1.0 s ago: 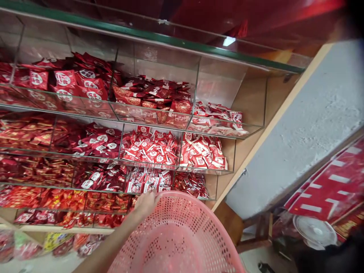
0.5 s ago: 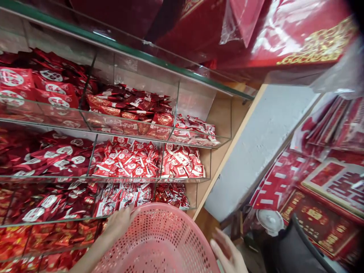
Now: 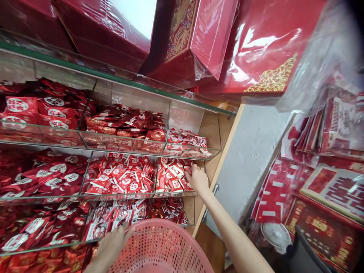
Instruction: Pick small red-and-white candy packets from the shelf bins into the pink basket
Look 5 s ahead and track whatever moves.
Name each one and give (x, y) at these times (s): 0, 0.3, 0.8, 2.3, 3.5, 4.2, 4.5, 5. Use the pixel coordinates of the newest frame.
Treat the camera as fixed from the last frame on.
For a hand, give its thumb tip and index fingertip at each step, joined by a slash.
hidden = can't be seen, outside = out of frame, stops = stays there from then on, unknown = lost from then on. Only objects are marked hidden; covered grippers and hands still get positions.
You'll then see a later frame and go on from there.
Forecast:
pink plastic basket: (156, 254) (157, 257) (158, 263) outside (157, 262) outside outside outside
red-and-white candy packet: hidden (189, 169) (192, 170) (145, 270) (148, 266) (150, 265) stops
red-and-white candy packet: hidden hidden hidden hidden hidden (193, 182) (190, 183) (178, 210)
left hand: (132, 230)/(127, 224) (133, 228)/(130, 227) (134, 227)/(130, 226) (139, 228)/(133, 227) (138, 228)/(134, 223) (141, 226)/(136, 224) stops
right hand: (188, 171)/(192, 170) (189, 171)/(194, 169) (192, 172)/(195, 167) outside/(151, 263) (189, 178)/(195, 178) (191, 180)/(196, 178) (187, 182)/(194, 180) (180, 219)/(180, 203)

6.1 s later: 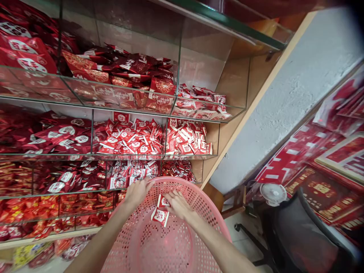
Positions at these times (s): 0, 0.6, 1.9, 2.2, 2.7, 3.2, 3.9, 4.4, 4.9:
pink plastic basket: (165, 234) (167, 232) (172, 229) (170, 228) (171, 227) (167, 235) (167, 234) (171, 226) (172, 227)
red-and-white candy packet: hidden hidden hidden hidden (191, 128) (170, 202) (174, 217) (177, 216) (178, 216)
right hand: (165, 207)/(162, 196) (161, 215)/(160, 204) (183, 149)/(181, 145) (182, 123)/(191, 129) (192, 125)/(194, 128) (171, 207)/(170, 198) (179, 221)/(172, 213) (178, 173)/(177, 172) (183, 136)/(183, 141)

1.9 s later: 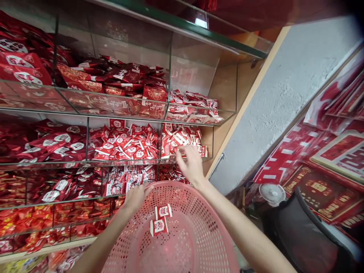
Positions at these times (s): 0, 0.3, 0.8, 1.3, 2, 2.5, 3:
pink plastic basket: (169, 235) (168, 235) (169, 233) (165, 242) (164, 241) (168, 232) (169, 232)
red-and-white candy packet: hidden hidden (186, 132) (167, 207) (172, 222) (175, 221) (175, 221)
right hand: (178, 153)/(176, 149) (177, 128)/(187, 133) (186, 130)/(189, 132) (168, 213)/(167, 203) (176, 226)/(170, 218) (173, 178)/(173, 176) (178, 141)/(178, 145)

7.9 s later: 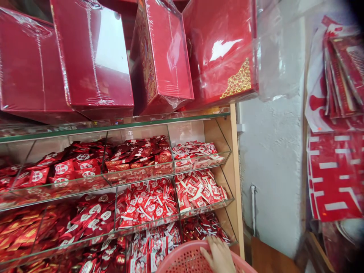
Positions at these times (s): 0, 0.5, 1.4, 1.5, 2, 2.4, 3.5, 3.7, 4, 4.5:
pink plastic basket: (199, 262) outside outside outside outside outside outside outside outside outside
red-and-white candy packet: hidden hidden hidden hidden (202, 190) outside outside stops
red-and-white candy packet: hidden hidden hidden hidden hidden hidden hidden hidden (196, 188) (195, 210)
right hand: (204, 246)/(206, 238) (206, 245)/(206, 240) (195, 198)/(196, 197) (195, 198)/(198, 199) (208, 190)/(207, 190) outside (196, 201)/(193, 196) (193, 196)/(191, 187) (196, 190)/(195, 182) (201, 221)/(198, 207)

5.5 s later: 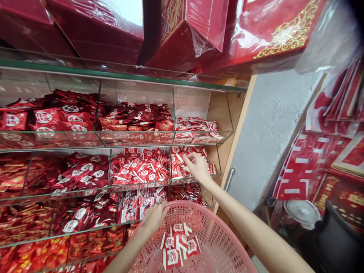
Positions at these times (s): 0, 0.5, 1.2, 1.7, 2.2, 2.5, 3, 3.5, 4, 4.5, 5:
pink plastic basket: (189, 246) (190, 246) (186, 254) (186, 255) (185, 252) (185, 252) (190, 253) (189, 254) (189, 256) stops
red-and-white candy packet: (169, 242) (169, 242) (168, 244) (168, 245) (168, 245) (167, 245) (169, 245) (169, 244) (169, 244) (168, 243) (163, 247)
red-and-white candy packet: hidden (182, 156) (190, 231) (191, 243) (190, 243) (189, 242) (191, 240) (190, 240) hidden hidden hidden
red-and-white candy packet: hidden hidden hidden hidden hidden hidden (202, 167) (207, 164) (185, 249) (188, 256) (183, 255)
right hand: (185, 157)/(185, 161) (181, 154)/(182, 160) (190, 224)/(197, 232) (196, 237)/(200, 243) (191, 233)/(193, 236) (194, 232)/(195, 236) (199, 167)/(203, 170) (213, 163)/(213, 168) (186, 240)/(194, 246) (188, 247)/(196, 254) (188, 249)/(193, 255)

